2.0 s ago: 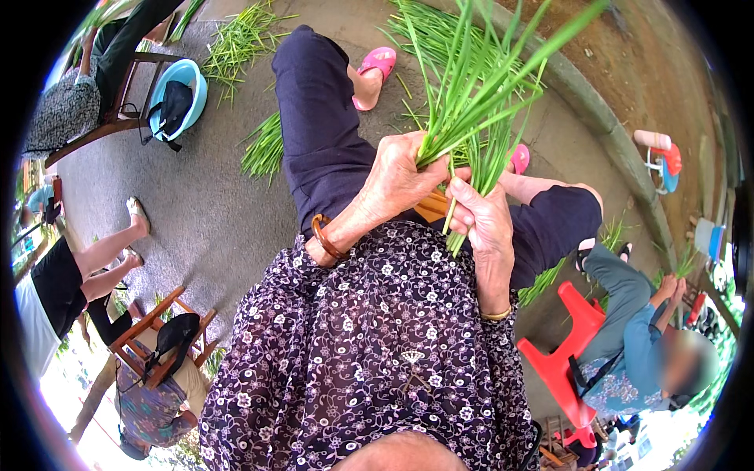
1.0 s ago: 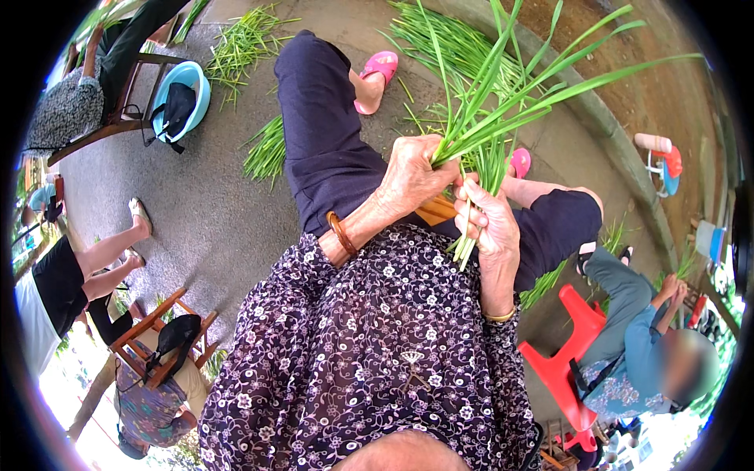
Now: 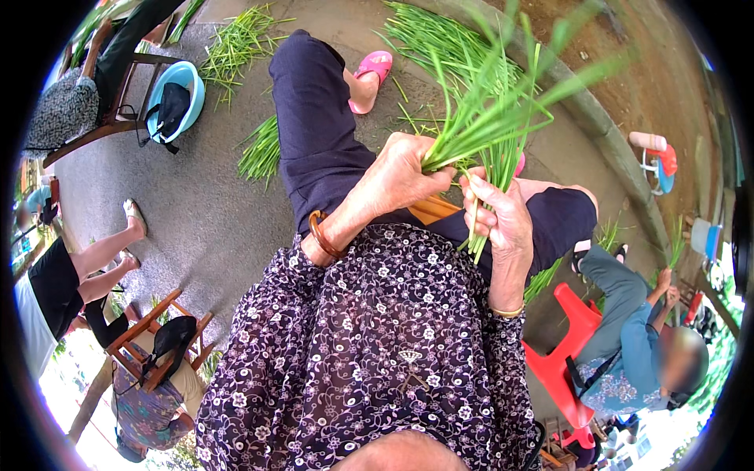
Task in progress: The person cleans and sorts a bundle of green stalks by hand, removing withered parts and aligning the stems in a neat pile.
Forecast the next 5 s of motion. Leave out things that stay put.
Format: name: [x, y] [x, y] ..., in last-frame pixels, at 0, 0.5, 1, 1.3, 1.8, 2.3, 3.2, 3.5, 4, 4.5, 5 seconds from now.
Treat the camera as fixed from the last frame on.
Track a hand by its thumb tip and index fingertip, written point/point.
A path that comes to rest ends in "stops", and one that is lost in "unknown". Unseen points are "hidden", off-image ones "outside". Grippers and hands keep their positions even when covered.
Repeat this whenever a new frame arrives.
bunch of green chive stalks: [474, 118] [370, 92] [436, 103] [442, 109] [442, 119] [466, 139] [401, 120] [388, 114] [401, 123] stops
bundle of long green chives with pale stems: [500, 165] [522, 162] [482, 161] [485, 161] [523, 165] [515, 155] [572, 184] [595, 197] [518, 144] [507, 145] [506, 134]
left hand: [445, 169]/[446, 166] [401, 115]/[407, 121] [464, 126]/[468, 135] [469, 138]/[470, 150] [453, 154]/[469, 160] [462, 191]/[476, 197] [431, 161]/[440, 157] [423, 148]/[433, 143] [445, 177]/[446, 163] [440, 167]/[441, 156] [438, 171]/[439, 167]
right hand: [476, 177]/[469, 178] [492, 180]/[482, 169] [467, 176]/[449, 173] [474, 171]/[452, 170] [510, 160]/[492, 158] [486, 156]/[472, 152] [581, 166]/[559, 155] [599, 178]/[581, 168] [465, 150]/[461, 148] [459, 160]/[455, 156] [464, 143]/[462, 142]

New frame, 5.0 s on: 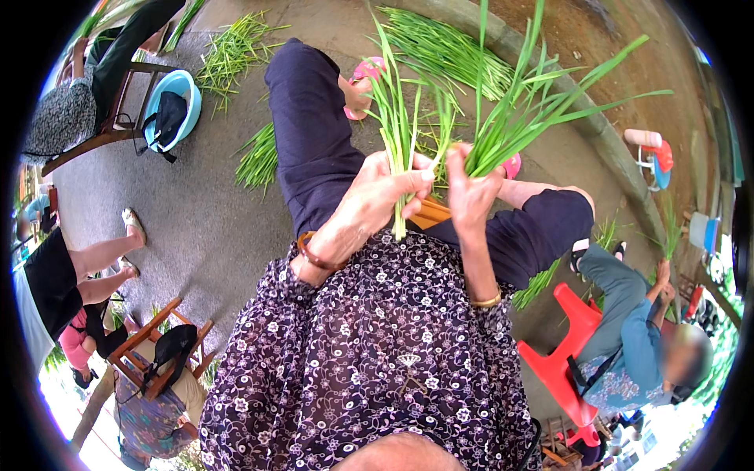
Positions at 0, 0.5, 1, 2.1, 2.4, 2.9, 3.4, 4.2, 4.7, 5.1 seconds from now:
bunch of green chive stalks: [397, 130] [374, 129] [396, 130] [413, 137] [424, 135] [417, 133] [395, 135] [397, 136] [403, 147] [408, 147]
bundle of long green chives with pale stems: [501, 139] [495, 159] [491, 155] [509, 159] [498, 153] [512, 152] [527, 148] [496, 156] [495, 158] [504, 156]
left hand: [433, 178]/[435, 173] [417, 155]/[417, 150] [438, 179]/[438, 172] [434, 179]/[440, 181] [443, 189]/[448, 187] [434, 177]/[447, 182] [417, 177]/[427, 184] [422, 178]/[433, 185] [427, 181]/[437, 190] [429, 183]/[440, 197]
right hand: [459, 148]/[457, 147] [483, 150]/[465, 148] [477, 153]/[448, 144] [495, 152]/[479, 146] [467, 153]/[460, 148] [471, 156]/[471, 149] [500, 147]/[490, 138] [483, 147]/[460, 134] [490, 146]/[466, 129] [489, 146]/[475, 144]

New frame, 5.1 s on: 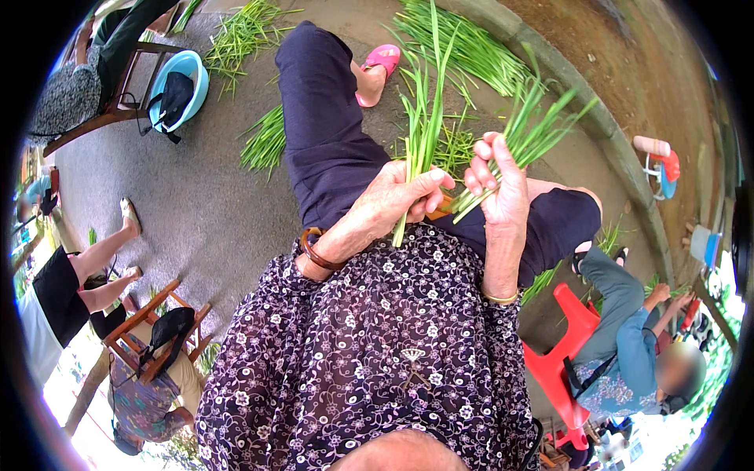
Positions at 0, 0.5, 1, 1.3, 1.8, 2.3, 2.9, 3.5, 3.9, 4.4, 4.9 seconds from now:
bunch of green chive stalks: [422, 135] [437, 135] [415, 133] [395, 127] [376, 129] [385, 131] [398, 127] [413, 121] [368, 70] [387, 30] [358, 20]
bundle of long green chives with pale stems: [518, 151] [506, 145] [534, 147] [550, 157] [590, 203] [507, 154] [487, 148] [501, 137] [531, 144] [519, 162] [515, 157]
left hand: [442, 174]/[452, 189] [448, 178]/[458, 191] [442, 181]/[452, 178] [429, 167]/[441, 164] [407, 145]/[424, 143] [418, 155]/[433, 151] [435, 174]/[444, 164] [443, 190]/[452, 184] [416, 93]/[426, 97] [429, 43]/[441, 42] [409, 33]/[418, 33]
right hand: [504, 140]/[489, 137] [467, 148]/[476, 143] [496, 144]/[499, 140] [532, 146]/[520, 141] [603, 189]/[598, 171] [494, 144]/[475, 139] [469, 146]/[445, 138] [479, 163]/[455, 163] [516, 178]/[497, 184] [521, 208]/[499, 227] [515, 209]/[493, 224]

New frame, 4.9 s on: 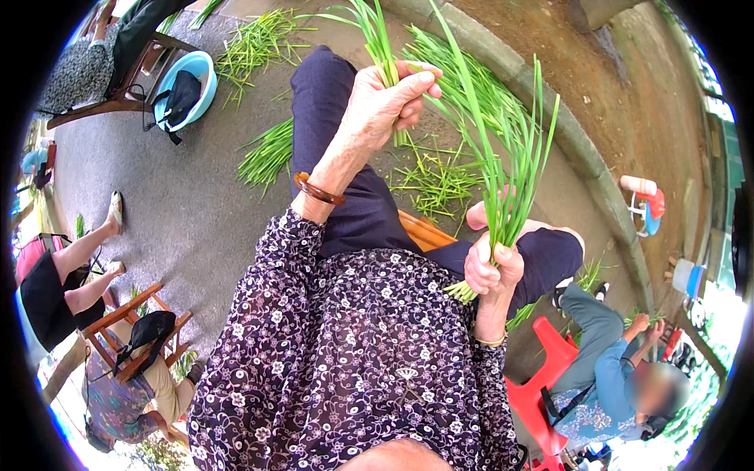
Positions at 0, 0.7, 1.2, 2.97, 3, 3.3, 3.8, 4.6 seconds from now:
bunch of green chive stalks: [383, 57] [406, 74] [427, 119] [435, 189] [435, 189] [437, 179] [412, 164] [428, 164]
bundle of long green chives with pale stems: [509, 200] [542, 209] [548, 202] [503, 194] [502, 194] [493, 188] [509, 190] [473, 181]
left hand: [428, 77]/[436, 77] [417, 100]/[414, 102] [425, 129]/[437, 149] [446, 208]/[458, 213] [445, 207]/[458, 212] [450, 207]/[459, 210] [416, 169]/[439, 179] [433, 173]/[447, 172]
right hand: [505, 247]/[484, 260] [541, 236]/[516, 246] [543, 207]/[534, 205] [491, 182]/[473, 181] [489, 182]/[471, 180] [467, 187]/[454, 182] [488, 190]/[482, 184] [435, 194]/[437, 188]

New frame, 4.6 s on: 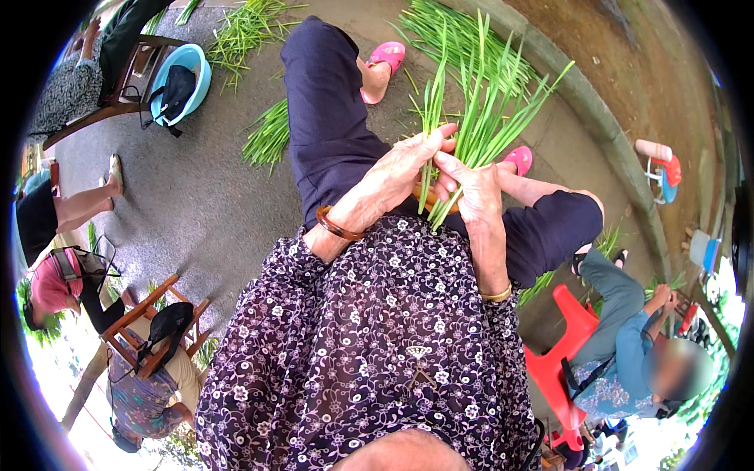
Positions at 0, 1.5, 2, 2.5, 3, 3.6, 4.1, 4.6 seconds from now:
bundle of long green chives with pale stems: [481, 139] [461, 133] [458, 114] [477, 99] [470, 103] [434, 91] [406, 109] [403, 130]
left hand: [436, 132]/[452, 132] [442, 113]/[448, 117] [473, 82]/[494, 92] [526, 81]/[531, 84] [526, 83]/[526, 103] [482, 74]/[480, 97] [409, 116]/[396, 148] [397, 157]/[380, 174]
right hand: [441, 155]/[443, 148] [436, 158]/[426, 145] [430, 162]/[415, 152] [413, 151]/[395, 143] [398, 154]/[380, 145] [430, 169]/[402, 124] [555, 181]/[530, 147] [597, 188]/[585, 159]

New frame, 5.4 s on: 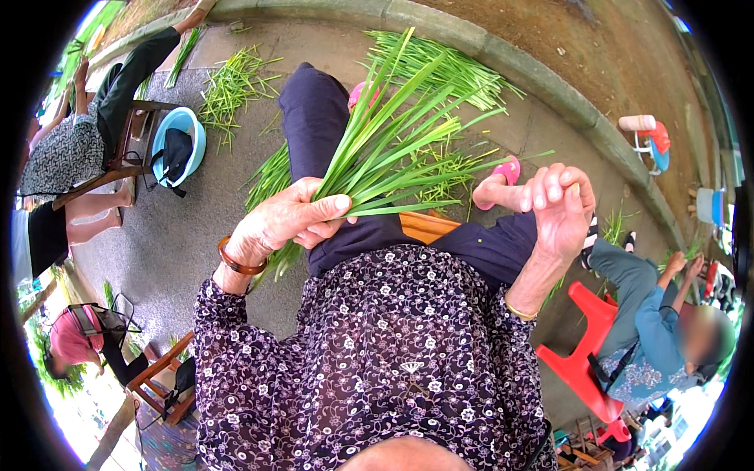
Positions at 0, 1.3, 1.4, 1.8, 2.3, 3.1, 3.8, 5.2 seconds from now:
bundle of long green chives with pale stems: [359, 174] [324, 177] [322, 175] [308, 176] [301, 199] [290, 194] [291, 194] [310, 170]
left hand: [347, 198]/[348, 222] [300, 182]/[307, 145] [302, 180]/[308, 142] [278, 179]/[285, 139] [269, 195]/[266, 157] [257, 182]/[253, 146] [257, 187]/[258, 148] [309, 191]/[301, 215]
right hand: [577, 191]/[561, 180] [549, 169]/[535, 158] [540, 180]/[525, 167] [549, 178]/[538, 166] [529, 123]/[519, 110] [495, 177]/[488, 140] [488, 158]/[490, 142] [511, 145]/[505, 133]

